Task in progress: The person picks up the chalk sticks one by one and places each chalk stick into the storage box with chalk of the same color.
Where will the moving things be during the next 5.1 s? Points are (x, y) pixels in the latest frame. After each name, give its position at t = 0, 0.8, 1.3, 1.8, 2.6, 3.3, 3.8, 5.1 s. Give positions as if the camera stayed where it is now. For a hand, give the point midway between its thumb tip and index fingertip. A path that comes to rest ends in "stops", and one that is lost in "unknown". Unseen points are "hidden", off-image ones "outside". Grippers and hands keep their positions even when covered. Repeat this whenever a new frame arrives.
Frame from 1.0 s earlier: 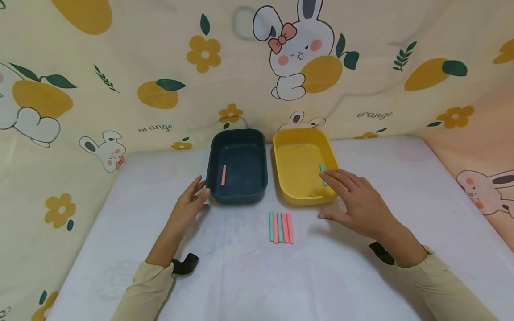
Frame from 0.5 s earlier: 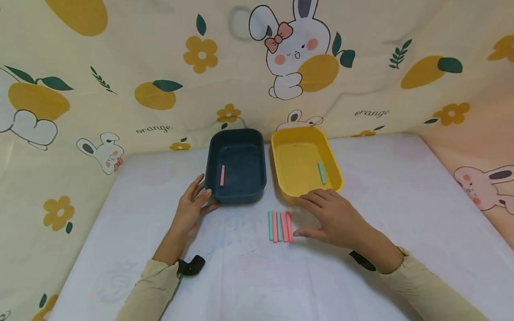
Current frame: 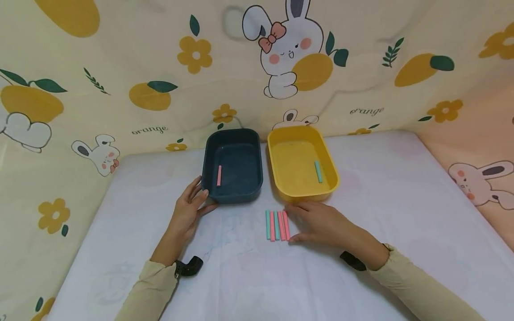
pink chalk stick: (287, 225) (288, 226) (287, 224) (281, 226) (249, 205) (237, 188) (230, 181) (222, 177)
right hand: (292, 226) (292, 226) (292, 223) (285, 225) (253, 204) (240, 186) (234, 181) (226, 178)

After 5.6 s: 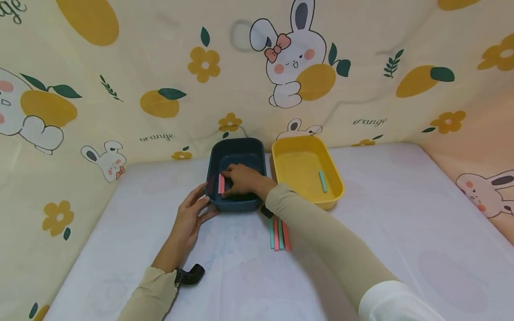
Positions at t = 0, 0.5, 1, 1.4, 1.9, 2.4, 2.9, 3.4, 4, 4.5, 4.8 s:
pink chalk stick: (286, 235) (286, 235) (286, 235) (286, 235) (286, 235) (286, 235) (286, 235) (283, 232) (284, 228) (284, 228) (282, 225)
right hand: (226, 184) (226, 182) (244, 194) (275, 216) (289, 235) (291, 237) (291, 236) (288, 233) (288, 230) stops

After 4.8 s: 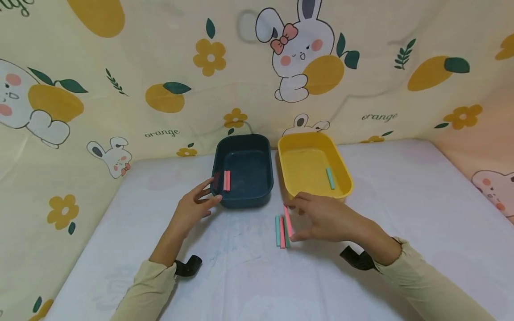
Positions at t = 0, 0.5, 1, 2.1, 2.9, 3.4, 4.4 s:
pink chalk stick: (288, 221) (280, 213) (272, 201) (254, 187) (246, 181) (243, 183) (234, 181)
right hand: (293, 224) (284, 213) (275, 203) (259, 188) (250, 182) (246, 184) (238, 181)

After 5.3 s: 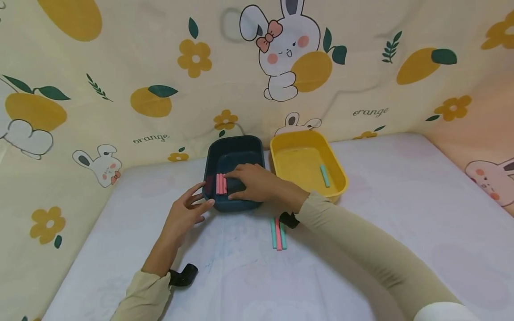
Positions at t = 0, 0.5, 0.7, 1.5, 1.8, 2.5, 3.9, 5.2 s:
pink chalk stick: (278, 235) (278, 235) (278, 235) (277, 234) (278, 233) (277, 231) (276, 212) (252, 194)
right hand: (232, 187) (265, 212) (275, 226) (281, 234) (282, 235) (280, 232) (279, 212) (256, 195)

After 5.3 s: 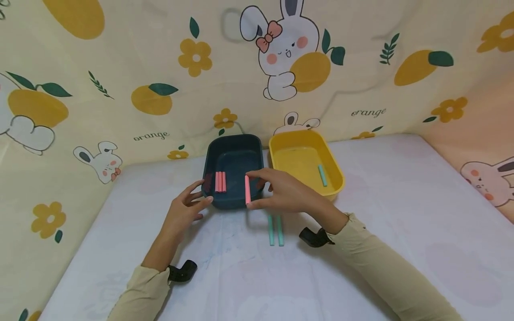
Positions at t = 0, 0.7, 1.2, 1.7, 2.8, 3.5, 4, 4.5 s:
pink chalk stick: (247, 190) (235, 179) (229, 177) (226, 177) stops
right hand: (252, 191) (240, 179) (233, 176) (230, 177) (230, 181) (232, 165) (281, 160) (310, 162)

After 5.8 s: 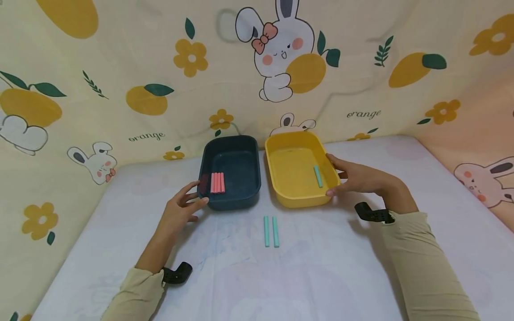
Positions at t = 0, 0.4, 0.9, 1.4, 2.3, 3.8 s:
green chalk stick: (275, 232) (275, 232) (275, 232) (275, 232) (275, 231) (290, 212)
left hand: (207, 188) (209, 189) (233, 193) (274, 220) (282, 231) (295, 211)

